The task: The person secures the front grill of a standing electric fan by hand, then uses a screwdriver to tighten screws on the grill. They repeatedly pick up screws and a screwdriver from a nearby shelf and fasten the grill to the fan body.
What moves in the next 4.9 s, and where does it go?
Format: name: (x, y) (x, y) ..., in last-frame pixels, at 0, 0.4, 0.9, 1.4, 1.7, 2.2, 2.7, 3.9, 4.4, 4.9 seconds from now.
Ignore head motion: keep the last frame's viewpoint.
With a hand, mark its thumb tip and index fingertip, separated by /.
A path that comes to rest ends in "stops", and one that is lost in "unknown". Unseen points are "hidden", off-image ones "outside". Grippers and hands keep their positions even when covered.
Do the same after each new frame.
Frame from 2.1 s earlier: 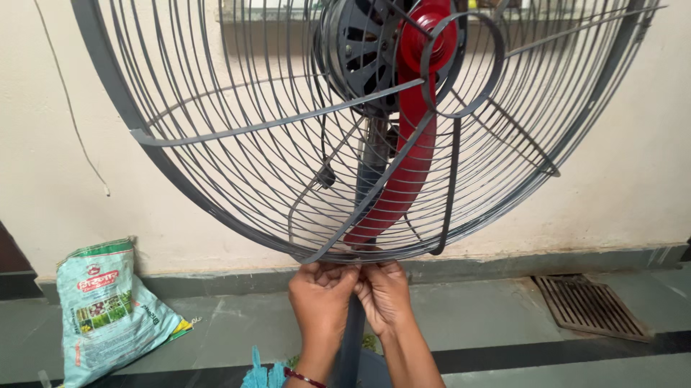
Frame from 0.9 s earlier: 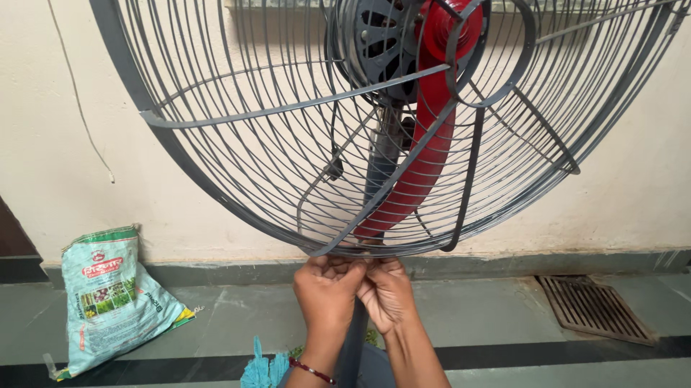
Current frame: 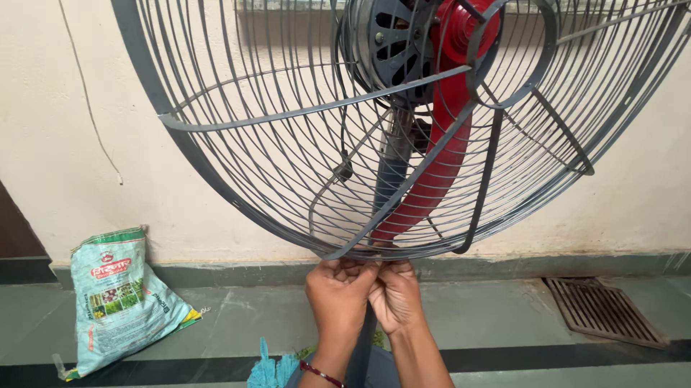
right hand: (373, 262)/(373, 245) (371, 258)/(373, 244) (370, 256)/(361, 251) (381, 260)/(352, 263) (385, 256)/(362, 255) (386, 257)/(364, 251) (386, 258)/(369, 256) (386, 254)/(362, 253) (397, 253)/(364, 253) (397, 252)/(370, 253)

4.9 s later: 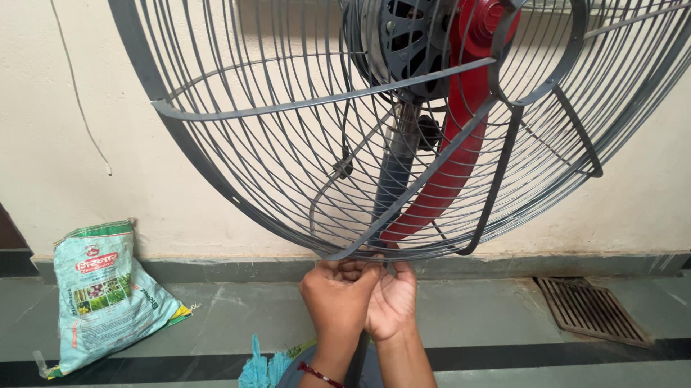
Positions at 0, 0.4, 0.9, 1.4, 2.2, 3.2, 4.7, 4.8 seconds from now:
grey standing fan with wire grill: (425, 91) (427, 90) (427, 92) (427, 90) (430, 88) (425, 89) (519, 241) (519, 241)
left hand: (375, 264)/(365, 260) (376, 264)/(362, 264) (375, 263)/(363, 261) (374, 261)/(363, 264) (375, 262)/(363, 266) (374, 259)/(360, 264) (54, 16)/outside outside
right hand: (394, 250)/(367, 250) (395, 248)/(357, 248) (389, 255)/(346, 264) (378, 258)/(351, 263) (371, 261)/(352, 263) (377, 258)/(363, 253) (116, 121)/(137, 79) (37, 18)/outside

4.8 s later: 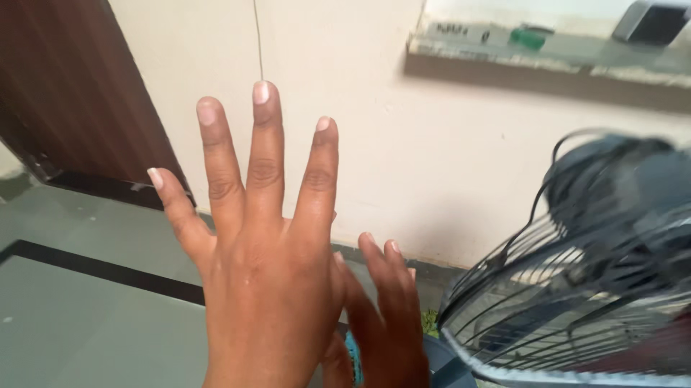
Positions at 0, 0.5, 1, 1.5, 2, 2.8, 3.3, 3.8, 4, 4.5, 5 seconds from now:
small metal screw: hidden hidden hidden hidden hidden hidden hidden (432, 45) (443, 38) (478, 38) outside
small metal nut: hidden hidden hidden hidden hidden hidden hidden hidden hidden (421, 42) outside

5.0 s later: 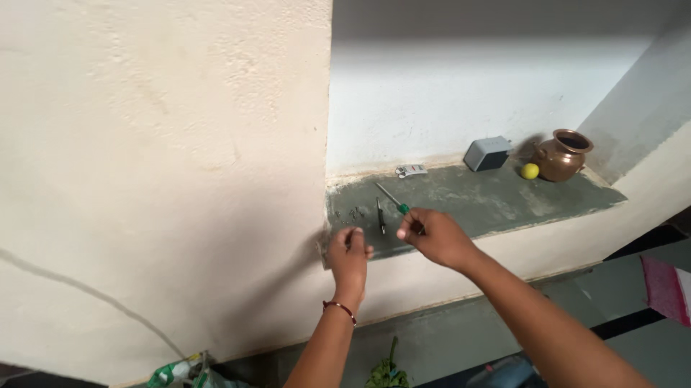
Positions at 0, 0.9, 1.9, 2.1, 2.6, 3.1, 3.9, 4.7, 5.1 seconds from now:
grey standing fan with wire grill: (507, 377) (507, 377) (507, 377) (507, 377) outside outside outside outside outside
small metal screw: (401, 232) outside outside outside outside outside outside outside outside
small metal nut: (352, 241) outside hidden hidden hidden hidden hidden hidden hidden
left hand: (359, 233)/(362, 232) outside/(460, 371) outside outside outside outside outside outside outside
right hand: (400, 234)/(407, 234) outside outside outside outside outside outside outside outside

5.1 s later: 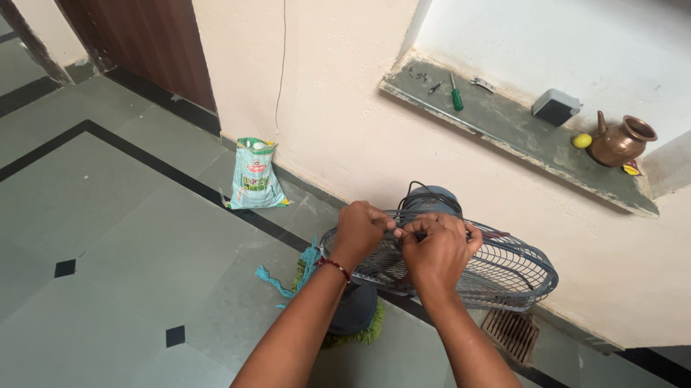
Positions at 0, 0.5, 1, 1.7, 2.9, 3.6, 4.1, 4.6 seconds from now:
grey standing fan with wire grill: (441, 264) (439, 263) (439, 259) (453, 265) (458, 273) (456, 271) (458, 274) (451, 275)
left hand: (386, 222)/(390, 222) (387, 222)/(388, 222) (376, 201)/(381, 221) (369, 158)/(400, 187) (402, 231)/(397, 222) (399, 229)/(395, 224) stops
right hand: (403, 230)/(409, 232) (402, 227)/(411, 227) (398, 231)/(411, 218) (404, 217)/(402, 204) (408, 222)/(401, 220) stops

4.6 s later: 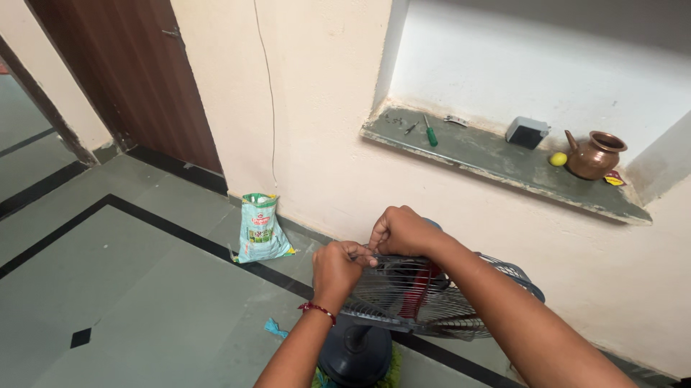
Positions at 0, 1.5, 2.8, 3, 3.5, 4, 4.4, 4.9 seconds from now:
right hand: (381, 251)/(371, 247) (378, 254)/(386, 254) (385, 255)/(376, 254) stops

